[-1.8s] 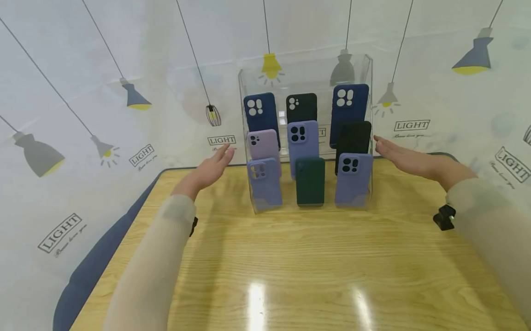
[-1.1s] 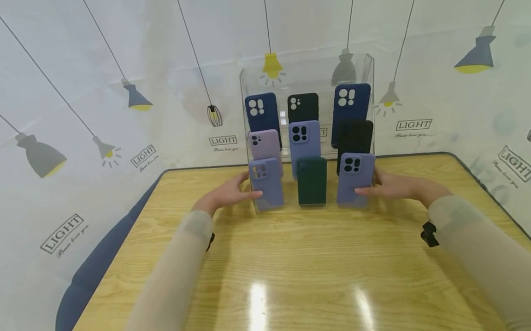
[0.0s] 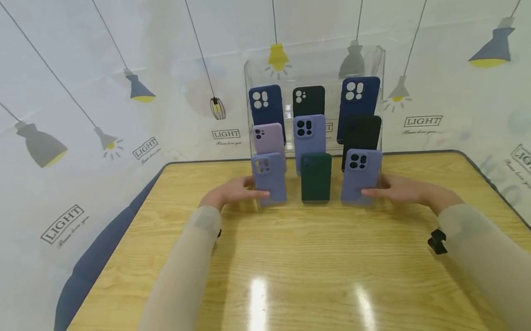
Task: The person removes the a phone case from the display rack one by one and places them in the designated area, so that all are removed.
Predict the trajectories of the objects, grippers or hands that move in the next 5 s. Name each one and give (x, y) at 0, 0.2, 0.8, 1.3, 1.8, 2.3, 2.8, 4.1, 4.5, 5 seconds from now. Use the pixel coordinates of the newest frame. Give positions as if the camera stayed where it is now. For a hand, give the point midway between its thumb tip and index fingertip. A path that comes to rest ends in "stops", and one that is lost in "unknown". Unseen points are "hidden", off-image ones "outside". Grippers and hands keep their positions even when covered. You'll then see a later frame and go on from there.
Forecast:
periwinkle phone case: (361, 177) (361, 177) (361, 177) (357, 180) (355, 182) (351, 170) (331, 174) (259, 243) stops
right hand: (363, 181) (370, 165) (369, 161) (365, 168) (363, 170) (358, 157) (341, 158) (272, 218) stops

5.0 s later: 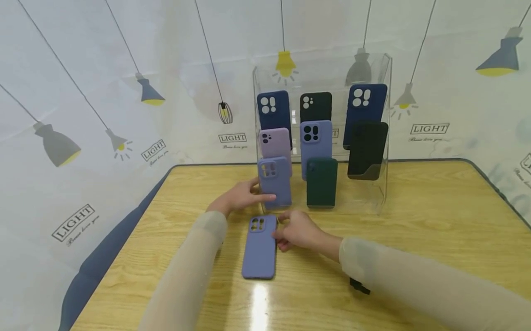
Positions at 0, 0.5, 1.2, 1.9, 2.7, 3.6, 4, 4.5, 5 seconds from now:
dark green phone case: (322, 182) (322, 182) (322, 182) (322, 182) (319, 184) (307, 166) (301, 177) (294, 219) (293, 245)
right hand: (275, 224) (283, 210) (318, 159) (330, 164) (327, 171) (317, 153) (310, 162) (302, 196) (298, 220)

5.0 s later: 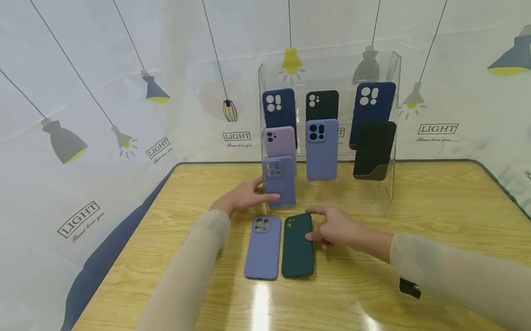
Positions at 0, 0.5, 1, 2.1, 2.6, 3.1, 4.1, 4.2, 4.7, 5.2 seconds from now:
periwinkle phone case: (279, 182) (279, 182) (279, 182) (279, 182) (279, 182) (279, 183) (280, 184) (280, 184) (279, 185) (299, 168)
right hand: (303, 220) (302, 227) (304, 226) (300, 181) (289, 171) (288, 175) (288, 174) (289, 174) (289, 175) (310, 157)

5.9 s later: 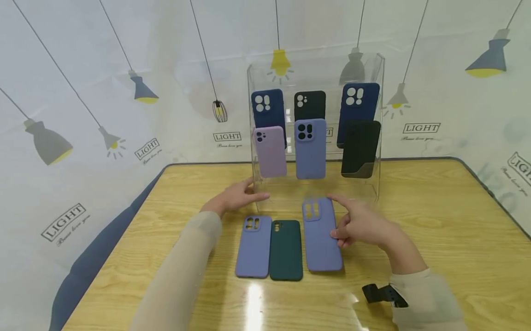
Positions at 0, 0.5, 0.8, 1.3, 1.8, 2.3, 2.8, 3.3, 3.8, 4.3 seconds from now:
periwinkle phone case: (321, 234) (320, 244) stops
right hand: (325, 212) (326, 224) (323, 226) (321, 219) (334, 184) (371, 129) (364, 135) (367, 133) (359, 140) (359, 140)

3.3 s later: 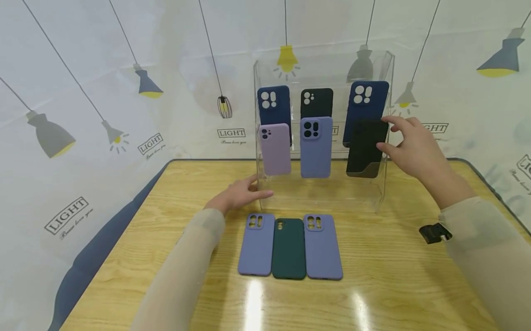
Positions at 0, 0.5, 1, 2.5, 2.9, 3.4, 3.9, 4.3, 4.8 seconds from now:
black phone case: (368, 149) (361, 150) (362, 151) (353, 176) (358, 220) (362, 241) (359, 248) stops
right hand: (374, 132) (366, 139) (366, 139) (363, 159) (362, 199) (363, 217) (360, 223) (361, 226) (360, 229)

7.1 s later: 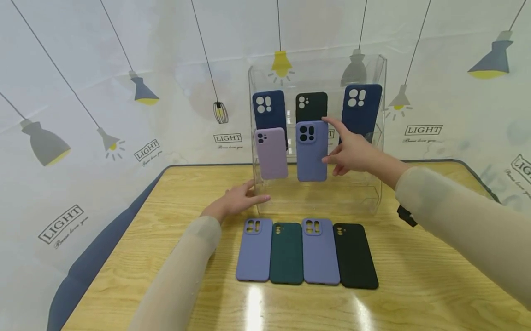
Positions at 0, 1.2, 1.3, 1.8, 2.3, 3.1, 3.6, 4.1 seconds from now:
periwinkle phone case: (312, 151) (313, 151) (312, 152) (313, 152) (330, 143) (390, 222) (394, 249) (392, 255)
right hand: (320, 139) (323, 140) (322, 140) (322, 141) (343, 138) (395, 200) (395, 225) (393, 229)

